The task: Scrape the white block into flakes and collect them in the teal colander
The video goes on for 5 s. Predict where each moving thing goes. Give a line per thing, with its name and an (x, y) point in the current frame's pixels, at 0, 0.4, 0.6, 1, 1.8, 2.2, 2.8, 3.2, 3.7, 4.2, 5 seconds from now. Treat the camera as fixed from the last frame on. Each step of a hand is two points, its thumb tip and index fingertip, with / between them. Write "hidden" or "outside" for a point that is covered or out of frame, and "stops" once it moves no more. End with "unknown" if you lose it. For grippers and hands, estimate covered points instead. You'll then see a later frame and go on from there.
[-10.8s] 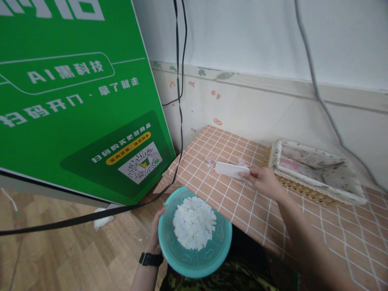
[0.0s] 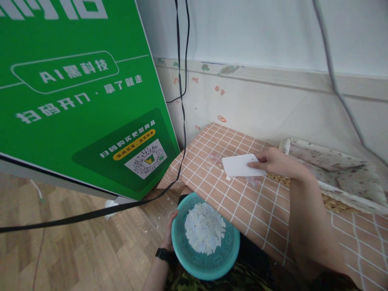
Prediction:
teal colander with white flakes: hidden hidden (208, 239) (213, 242) (224, 256) (220, 250) stops
white scraper card: (242, 166) (244, 167) (243, 166) (248, 180) (265, 206) (251, 213) (254, 203) (256, 200) (257, 210) (257, 203) (256, 222)
right hand: (250, 164)/(261, 171) (252, 166)/(265, 173) (250, 168)/(261, 175) (258, 193)/(267, 205) (251, 181)/(249, 184) (229, 186)/(230, 183) (232, 174)/(235, 177) (238, 171)/(239, 172) (233, 178)/(234, 182) (238, 173)/(241, 174) (229, 190)/(230, 188)

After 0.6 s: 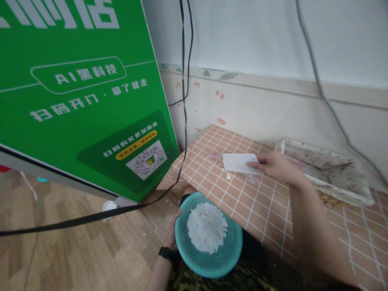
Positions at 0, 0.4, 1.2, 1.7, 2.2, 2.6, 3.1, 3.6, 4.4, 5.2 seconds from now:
teal colander with white flakes: (209, 234) (213, 237) (225, 250) (221, 245) stops
white scraper card: (242, 163) (247, 176) (263, 200) (250, 208) (252, 198) (254, 196) (255, 204) (255, 199) (255, 216) (251, 215)
left hand: (181, 212)/(184, 211) (188, 213)/(192, 213) (197, 221)/(202, 222) (194, 219)/(199, 220) stops
right hand: (249, 164)/(258, 171) (255, 187)/(264, 198) (250, 177)/(247, 180) (228, 183)/(230, 181) (232, 171)/(234, 175) (237, 169)/(238, 170) (232, 175)/(234, 179) (237, 170)/(240, 172) (228, 187)/(229, 185) (224, 187)/(225, 185)

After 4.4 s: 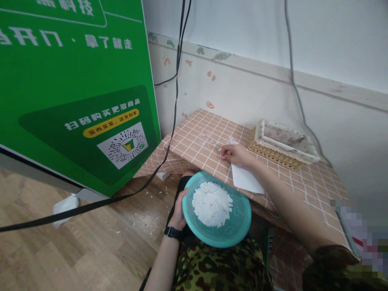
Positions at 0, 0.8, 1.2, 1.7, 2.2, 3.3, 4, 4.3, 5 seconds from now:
white scraper card: (246, 179) (243, 178) (243, 179) (242, 179) (248, 172) (248, 170) (251, 170) (252, 170) (258, 169)
right hand: (222, 157)/(222, 157) (219, 158)/(219, 157) (219, 157)/(219, 157) (220, 158)/(220, 157) (222, 151)/(221, 150) (223, 148)/(226, 148) (227, 147)/(225, 145) (228, 148)/(228, 146) (237, 151)/(237, 149)

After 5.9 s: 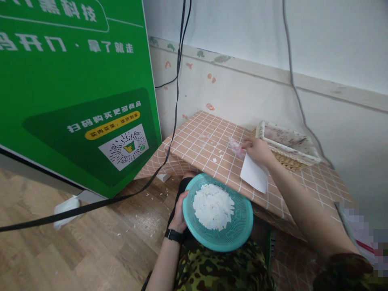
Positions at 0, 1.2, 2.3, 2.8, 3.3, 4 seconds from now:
teal colander with white flakes: (218, 212) (217, 212) (216, 214) (213, 213) (210, 210) (208, 207)
white scraper card: (255, 173) (254, 168) (230, 149) (234, 157) (233, 164) (217, 170)
left hand: (190, 193)/(194, 194) (187, 192)/(192, 193) (188, 190)/(193, 190) (187, 190)/(190, 189) (183, 188)/(188, 186) (179, 188)/(182, 187)
right hand: (246, 147)/(244, 143) (264, 147)/(261, 156) (237, 151)/(235, 149) (243, 163)/(239, 159) (241, 167)/(236, 164) (227, 177)/(221, 171)

